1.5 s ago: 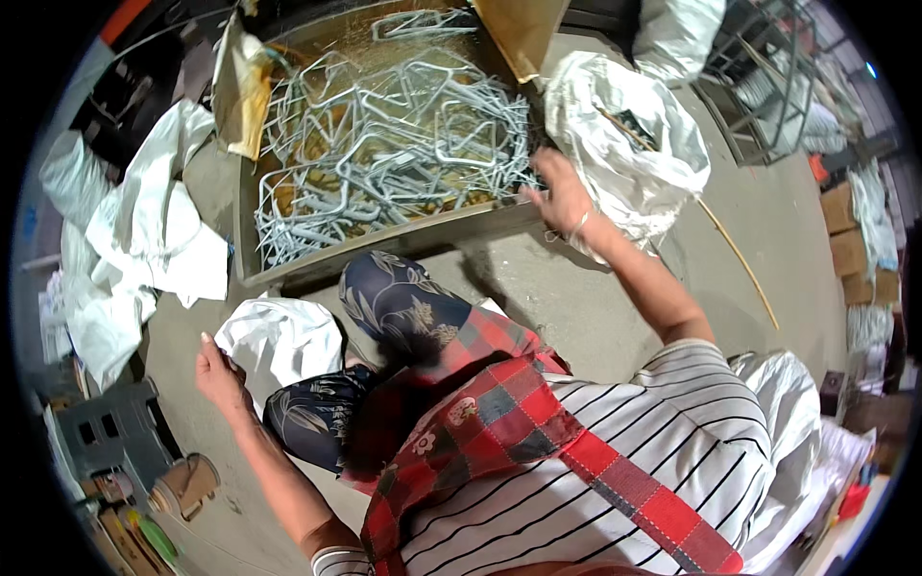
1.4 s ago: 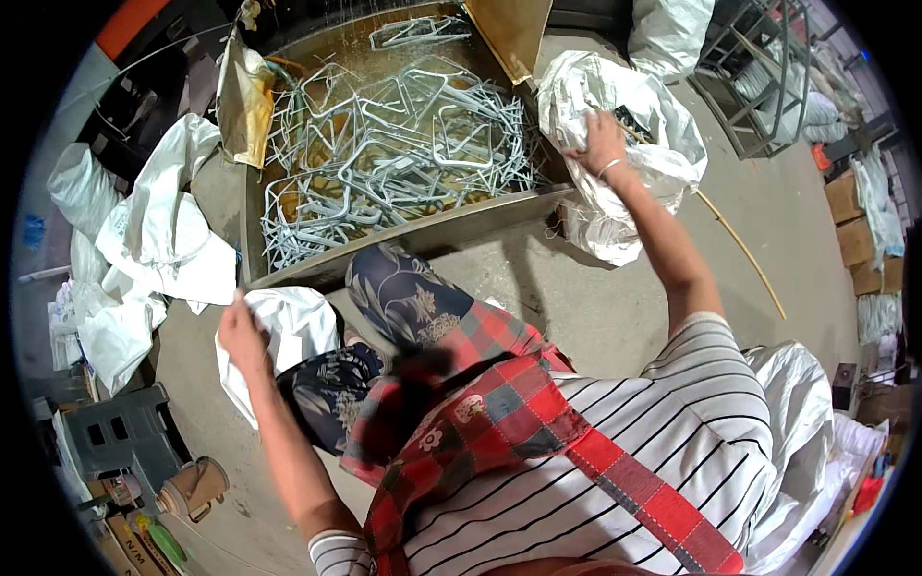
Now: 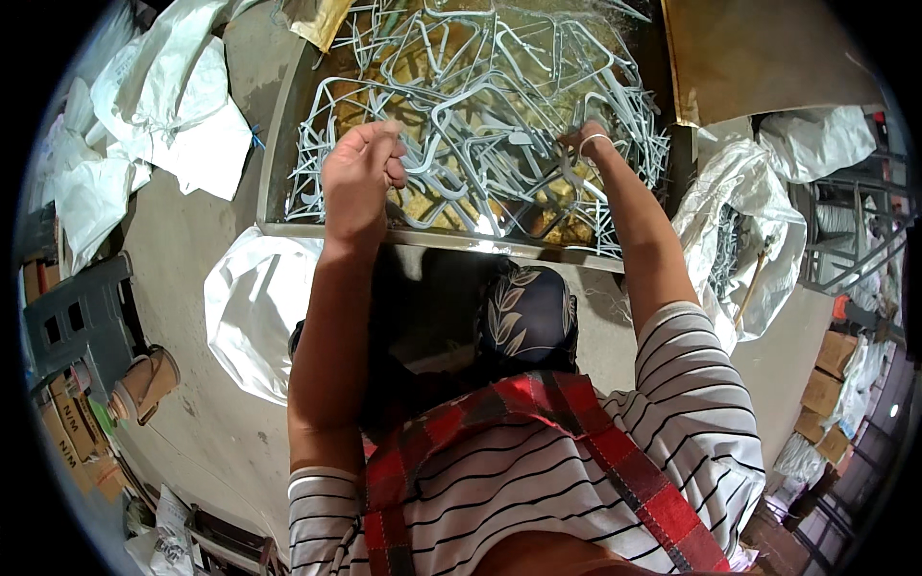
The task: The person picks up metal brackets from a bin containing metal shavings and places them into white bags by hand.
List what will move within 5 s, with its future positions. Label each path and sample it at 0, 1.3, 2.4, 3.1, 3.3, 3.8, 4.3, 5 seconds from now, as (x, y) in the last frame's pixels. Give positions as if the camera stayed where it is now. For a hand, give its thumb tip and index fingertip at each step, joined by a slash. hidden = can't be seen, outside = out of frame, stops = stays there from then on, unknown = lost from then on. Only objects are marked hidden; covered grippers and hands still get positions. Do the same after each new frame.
bunch of gray U-shaped brackets: hidden (621, 136) (484, 124) (573, 84) (576, 78) (475, 115) (413, 110) (398, 113)
left hand: (394, 129)/(404, 129) (423, 150)/(430, 149) (310, 133)/(329, 120) (366, 122)/(378, 115) (431, 131)/(421, 121) (438, 116)/(425, 109) (384, 107)/(363, 108) (308, 86)/(329, 81)
right hand: (567, 141)/(583, 143) (649, 124)/(653, 124) (510, 126)/(525, 123) (602, 80)/(610, 91) (620, 62)/(627, 86) (531, 54)/(521, 93) (491, 107)/(504, 95) (575, 116)/(576, 112)

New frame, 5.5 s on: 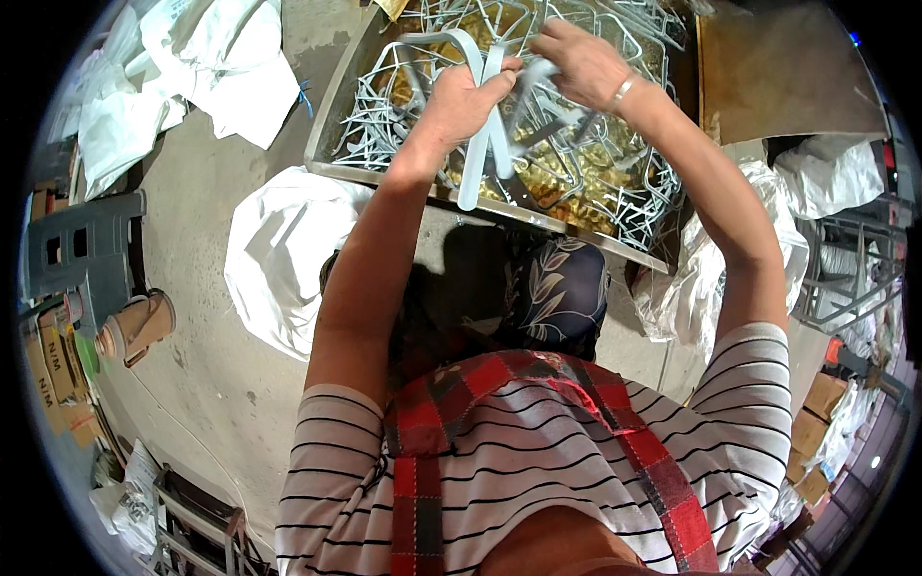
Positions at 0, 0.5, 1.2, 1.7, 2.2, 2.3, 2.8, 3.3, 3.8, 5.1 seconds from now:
bunch of gray U-shaped brackets: (483, 112) (414, 87) (388, 101) (381, 107) (352, 106) (356, 103) (354, 106) (364, 112) (389, 100) (464, 97)
left hand: (510, 72)/(515, 68) (418, 39)/(421, 49) (385, 55)/(397, 56) (379, 52)/(380, 54) (350, 58)/(350, 62) (349, 52)/(349, 57) (356, 52)/(356, 52) (360, 55)/(365, 58) (408, 58)/(405, 55) (486, 60)/(487, 57)
right hand: (552, 68)/(534, 45) (539, 49)/(541, 36) (520, 126)/(531, 126) (553, 120)/(561, 133) (561, 124)/(575, 124) (599, 115)/(609, 117) (695, 99)/(700, 99) (514, 142)/(520, 133) (552, 121)/(558, 115) (489, 145)/(520, 126)

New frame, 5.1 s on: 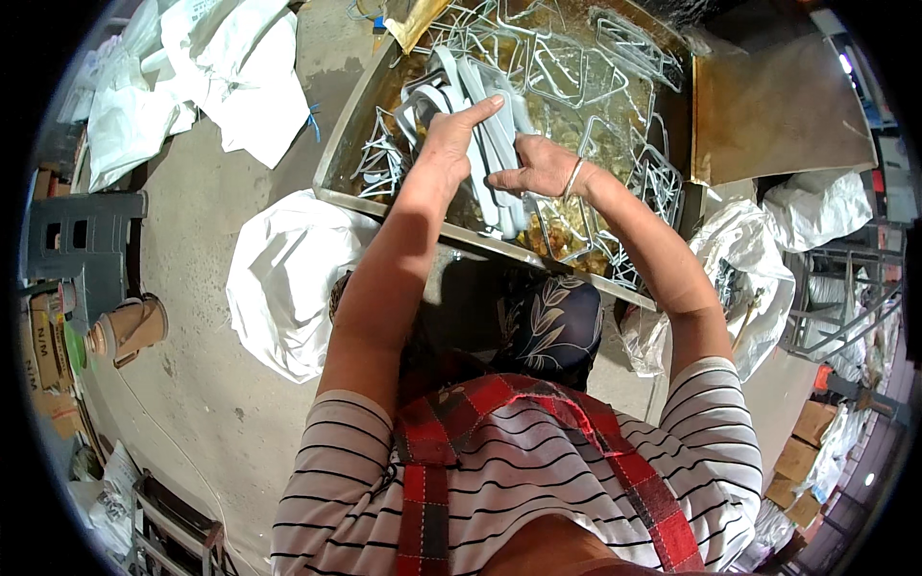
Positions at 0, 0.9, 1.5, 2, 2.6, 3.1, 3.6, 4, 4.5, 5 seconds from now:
bunch of gray U-shaped brackets: (473, 137) (445, 108) (511, 136) (460, 106) (357, 97) (254, 130) (302, 108) (454, 69) (480, 105) (494, 112)
left hand: (497, 102)/(496, 99) (398, 73)/(411, 70) (523, 127)/(526, 114) (420, 68)/(430, 70) (319, 66)/(335, 57) (199, 131)/(215, 111) (309, 73)/(311, 68) (493, 149)/(480, 116) (457, 92)/(458, 90) (339, 70)/(351, 89)
right hand: (494, 185)/(523, 168) (571, 156)/(570, 162) (564, 90)/(552, 53) (495, 210)/(478, 141) (496, 178)/(510, 136) (412, 171)/(385, 163) (520, 146)/(487, 100) (485, 52)/(471, 51) (581, 97)/(555, 89) (594, 146)/(597, 117)

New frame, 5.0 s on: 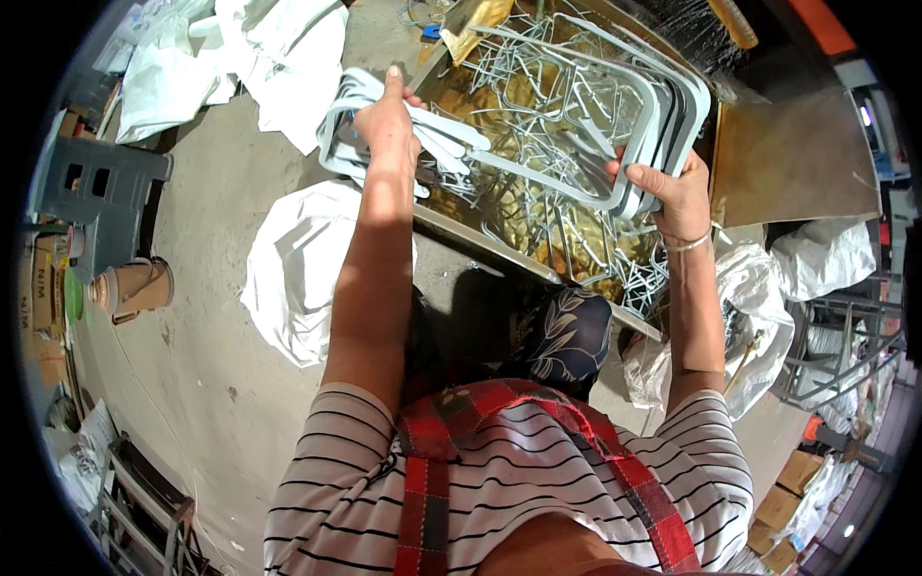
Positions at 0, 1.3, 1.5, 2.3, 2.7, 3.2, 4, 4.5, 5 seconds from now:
white woven bag: (310, 271) (310, 271) (310, 271) (310, 271) (308, 277) (290, 308) (292, 307) (298, 288) (289, 282)
bunch of gray U-shaped brackets: (540, 130) (505, 149) (507, 144) (369, 249) (334, 301) (315, 279) (315, 290) (346, 284) (327, 284)
left hand: (397, 68)/(405, 88) (449, 100)/(477, 84) (451, 99)/(480, 81) (323, 249)/(338, 251) (324, 310)/(333, 304) (295, 290)/(300, 285) (317, 298)/(305, 295) (339, 294)/(339, 300) (335, 293)/(329, 293)
right hand: (628, 171)/(632, 146) (547, 148)/(537, 150) (550, 135)/(541, 135) (399, 145)/(418, 189) (386, 242)/(400, 216) (370, 240)/(355, 234) (384, 265)/(379, 260) (393, 262)/(391, 260) (367, 265)/(367, 263)

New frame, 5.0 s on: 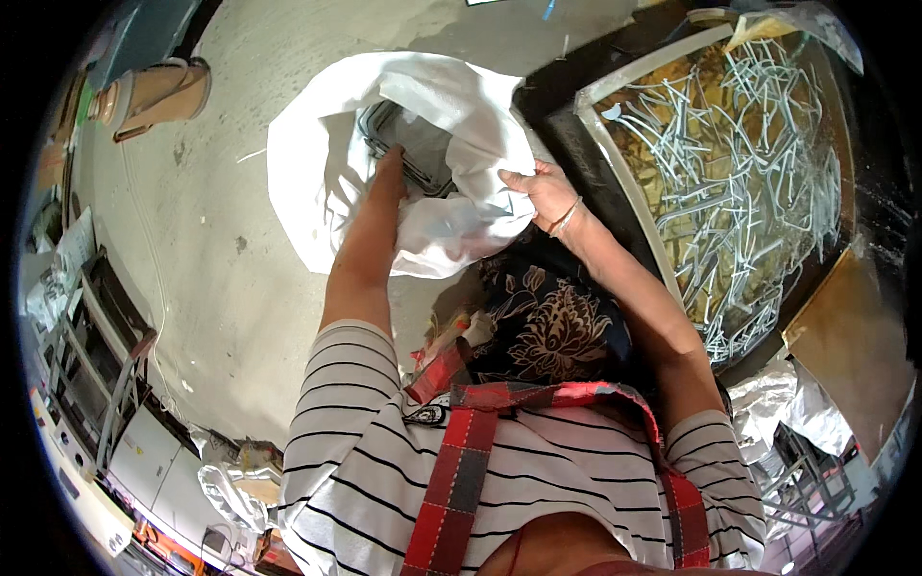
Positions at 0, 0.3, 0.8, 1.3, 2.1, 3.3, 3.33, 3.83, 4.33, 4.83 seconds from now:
white woven bag: (401, 163) (437, 147) (466, 170) stops
bunch of gray U-shaped brackets: (408, 148) (409, 149) (452, 145) stops
bunch of gray U-shaped brackets: hidden hidden (693, 224) (718, 227) (749, 180) (734, 224) (734, 226) (729, 233) (736, 219) (738, 250)
left hand: (409, 158)/(400, 155) (414, 153)/(399, 136) (371, 153)/(371, 163) (733, 233)/(717, 202) (779, 189)/(770, 178) (739, 167)/(717, 168) (740, 171)/(719, 174) (755, 218)/(747, 221) (755, 215)/(748, 206) (763, 243)/(757, 235)
right hand: (501, 174)/(497, 168) (507, 187)/(518, 185) (729, 198)/(724, 182) (757, 239)/(763, 237) (693, 274)/(694, 273) (804, 310)/(795, 302) (806, 310)/(796, 302) (761, 256)/(759, 248) (747, 294)/(743, 298) (773, 301)/(764, 295)

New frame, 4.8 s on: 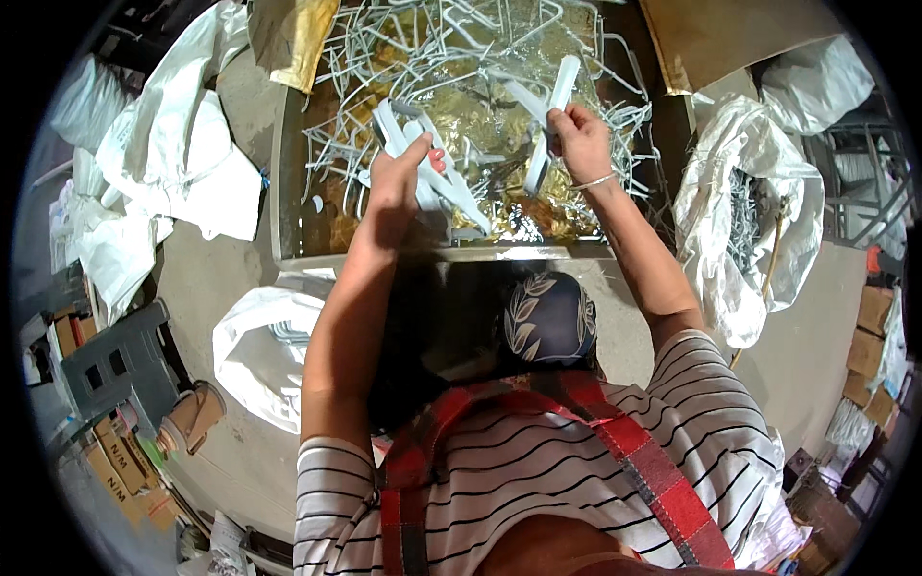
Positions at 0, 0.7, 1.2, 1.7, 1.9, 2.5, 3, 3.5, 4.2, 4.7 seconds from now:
bunch of gray U-shaped brackets: (429, 170) (435, 171) (410, 174) (302, 177) (355, 146) (351, 143) (308, 171) (341, 133) (315, 160) (343, 154)
left hand: (429, 136)/(432, 135) (423, 150)/(436, 148) (392, 159)/(398, 152) (328, 149)/(303, 142) (382, 143)/(354, 120) (325, 119)/(316, 118) (306, 142)/(297, 138) (349, 122)/(339, 105) (279, 136)/(264, 134) (267, 182)/(262, 156)
right hand: (547, 117)/(543, 124) (451, 192)/(464, 191) (452, 110)/(458, 97) (473, 66)/(466, 48) (423, 90)/(407, 71) (468, 65)/(466, 52) (472, 62)/(490, 62) (394, 83)/(428, 51) (477, 142)/(470, 140) (390, 149)/(416, 185)

